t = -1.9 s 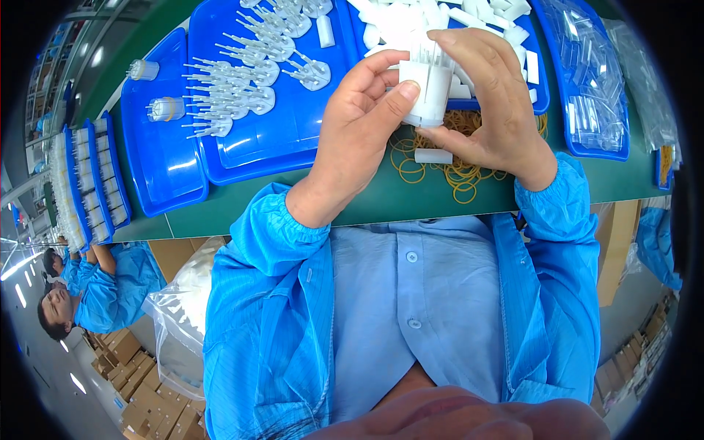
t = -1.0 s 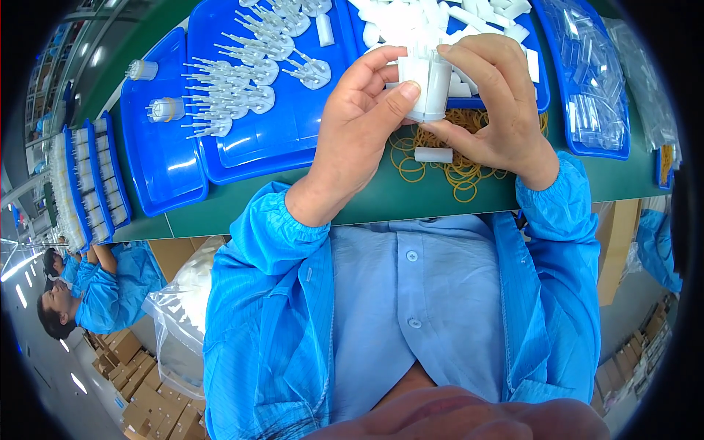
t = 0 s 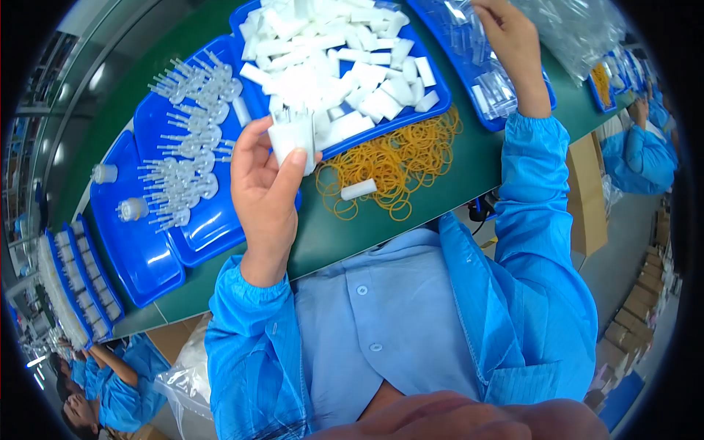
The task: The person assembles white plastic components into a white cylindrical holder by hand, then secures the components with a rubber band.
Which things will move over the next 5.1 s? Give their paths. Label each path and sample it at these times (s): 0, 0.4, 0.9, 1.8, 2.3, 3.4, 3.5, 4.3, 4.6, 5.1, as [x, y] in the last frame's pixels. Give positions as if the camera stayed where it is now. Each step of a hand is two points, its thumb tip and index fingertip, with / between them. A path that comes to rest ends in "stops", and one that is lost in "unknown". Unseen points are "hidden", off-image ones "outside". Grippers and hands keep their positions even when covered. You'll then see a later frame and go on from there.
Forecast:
white cylindrical holder with components: [293, 143] [291, 142] [275, 154] [273, 148] [285, 152] [283, 140] [285, 141] [283, 141] [287, 141] [291, 142]
clear plastic sleeve piece: hidden hidden hidden [339, 68] [331, 87] [345, 86] [345, 78] [354, 78] [354, 77] [366, 83]
left hand: [298, 152]/[269, 115] [305, 152]/[273, 115] [289, 154]/[264, 122] [291, 149]/[270, 119] [303, 159]/[281, 131] [304, 150]/[276, 117] [305, 152]/[277, 119] [302, 150]/[277, 118] [307, 151]/[281, 117] [310, 153]/[286, 116]
right hand: [478, 13]/[478, 3] [454, 40]/[462, 39] [453, 40]/[460, 34] [333, 81]/[328, 60] [347, 86]/[337, 59] [360, 81]/[345, 66] [364, 71]/[345, 63] [363, 78]/[350, 67] [367, 75]/[350, 68] [369, 78]/[355, 68]

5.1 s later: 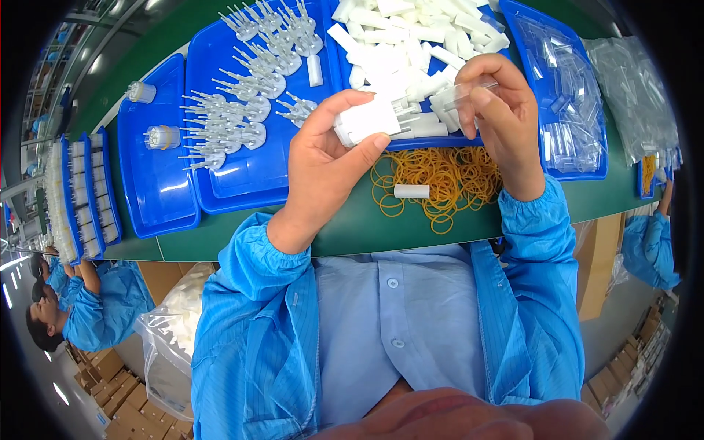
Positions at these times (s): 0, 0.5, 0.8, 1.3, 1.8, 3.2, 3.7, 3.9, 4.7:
clear plastic sleeve piece: [464, 93] [438, 90] [431, 102] [433, 98] [427, 104] [420, 105] [417, 105] [412, 109] [409, 117]
left hand: [384, 140]/[371, 93] [387, 137]/[373, 92] [387, 137]/[374, 91] [384, 135]/[370, 90] [392, 142]/[378, 96] [388, 136]/[369, 96] [378, 128]/[366, 98] [369, 122]/[363, 97] [364, 120]/[356, 95]
right hand: [469, 91]/[458, 74] [457, 87]/[439, 75] [444, 96]/[430, 85] [449, 90]/[433, 81] [442, 98]/[424, 89] [441, 95]/[421, 87] [435, 100]/[413, 87] [429, 108]/[409, 92] [424, 115]/[405, 101]

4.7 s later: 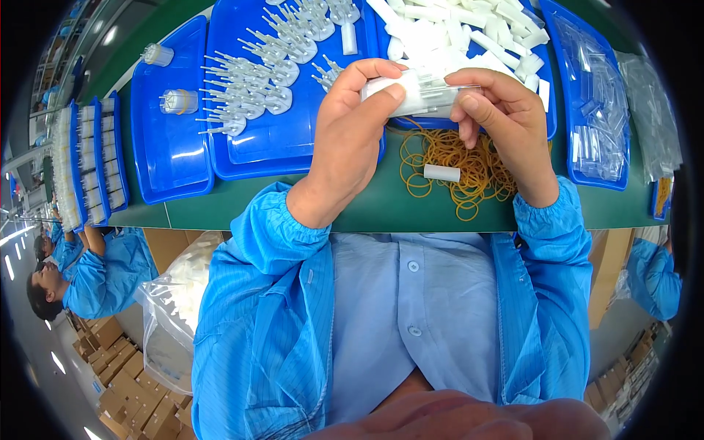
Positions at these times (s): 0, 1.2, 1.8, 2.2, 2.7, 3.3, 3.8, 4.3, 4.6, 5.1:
white cylindrical holder with components: [395, 93] [398, 93] [405, 99] [404, 96] [401, 94] [400, 99] [405, 101] [402, 99] [408, 97] [414, 96]
clear plastic sleeve piece: [449, 96] [454, 89] [464, 94] [462, 87] [458, 88] [457, 94] [458, 88] [455, 89] [457, 88] [463, 86]
left hand: [404, 92]/[396, 66] [412, 96]/[403, 65] [420, 106]/[418, 83] [410, 99]/[409, 81] [406, 95]/[406, 77] [414, 102]/[410, 84] [418, 105]/[412, 85] [420, 106]/[407, 89] [412, 99]/[410, 81] [415, 104]/[413, 77]
right hand: [465, 97]/[446, 79] [471, 91]/[450, 74] [482, 99]/[463, 76] [482, 85]/[457, 71] [475, 89]/[452, 73] [472, 95]/[451, 77] [480, 86]/[461, 72] [478, 86]/[460, 76] [480, 86]/[461, 77] [483, 88]/[468, 68]

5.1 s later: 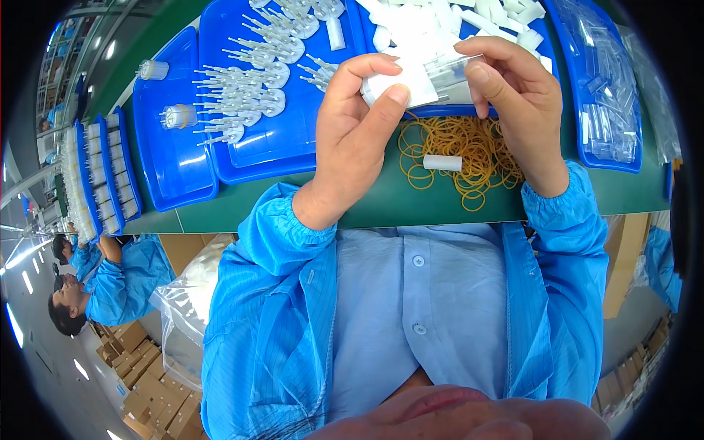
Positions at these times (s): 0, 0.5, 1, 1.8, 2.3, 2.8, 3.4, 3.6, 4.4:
white cylindrical holder with components: [400, 86] [414, 88] [440, 91] [434, 85] [436, 84] [430, 76] [419, 71] [418, 71] [424, 74]
clear plastic sleeve piece: [452, 69] [457, 59] [467, 48] [455, 37] [464, 49] [478, 63] [474, 71] [474, 75] [466, 78]
left hand: [402, 93]/[397, 65] [404, 104]/[405, 66] [433, 132]/[429, 75] [433, 132]/[411, 93] [434, 132]/[409, 85] [405, 100]/[402, 50] [389, 86]/[404, 41] [388, 81]/[406, 41] [394, 85]/[409, 46]
right hand: [474, 69]/[456, 49] [477, 55]/[458, 40] [493, 43]/[475, 22] [484, 75]/[467, 17] [512, 49]/[471, 30] [508, 59]/[497, 46] [497, 86]/[492, 61] [496, 91]/[493, 70] [485, 91]/[482, 70]

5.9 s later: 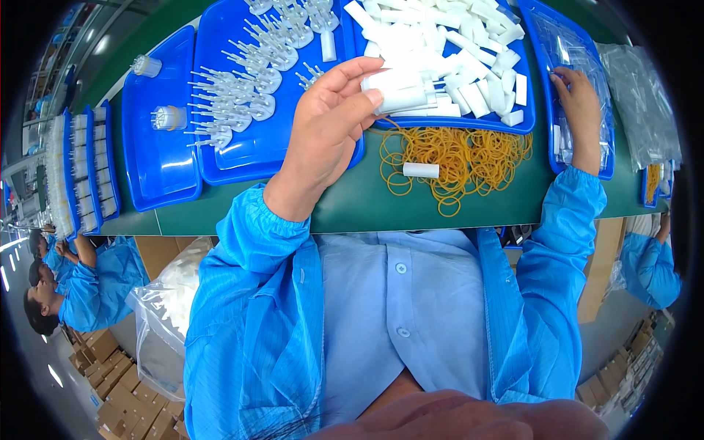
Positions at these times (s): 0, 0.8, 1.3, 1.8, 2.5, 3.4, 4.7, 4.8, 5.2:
white cylindrical holder with components: [395, 90] [395, 89] [381, 93] [396, 91] [391, 85] [394, 94] [387, 100] stops
clear plastic sleeve piece: hidden hidden [558, 47] [469, 68] [462, 78] [444, 86] [447, 97] [447, 95] [443, 88]
left hand: [373, 85]/[384, 63] [388, 102]/[389, 68] [381, 114]/[375, 71] [393, 117]/[391, 71] [391, 114]/[387, 71] [400, 116]/[397, 77] [397, 116]/[394, 82] stops
right hand: [555, 76]/[558, 69] [567, 78]/[576, 68] [575, 62]/[571, 43] [486, 82]/[481, 51] [482, 70]/[470, 62] [465, 74]/[452, 76] [457, 106]/[451, 77] [457, 105]/[451, 76] [460, 88]/[443, 75]

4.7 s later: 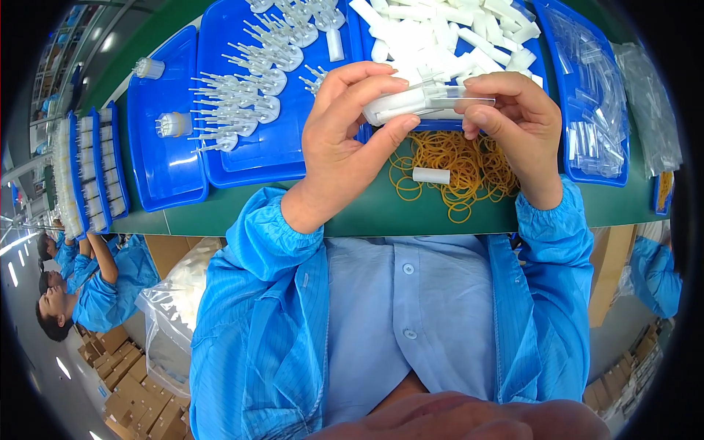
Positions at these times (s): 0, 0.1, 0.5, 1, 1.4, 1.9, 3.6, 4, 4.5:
white cylindrical holder with components: [396, 103] [396, 104] [395, 103] [399, 104] [391, 104] [387, 105] [436, 119] [434, 115] [429, 123]
clear plastic sleeve piece: [460, 101] [460, 100] [455, 92] [454, 91] [446, 96] [439, 95] [463, 73] [456, 65] [449, 74]
left hand: [407, 121]/[403, 85] [405, 119]/[402, 87] [409, 123]/[405, 87] [411, 121]/[410, 87] [399, 108]/[400, 90] [402, 108]/[397, 92] [434, 156]/[423, 68] [431, 144]/[417, 67] [413, 117]/[414, 74]
right hand: [471, 112]/[465, 80] [471, 110]/[465, 79] [473, 93]/[456, 76] [473, 93]/[458, 70] [464, 98]/[448, 76] [462, 92]/[442, 78] [466, 106]/[466, 46] [427, 151]/[459, 32] [431, 155]/[449, 45]

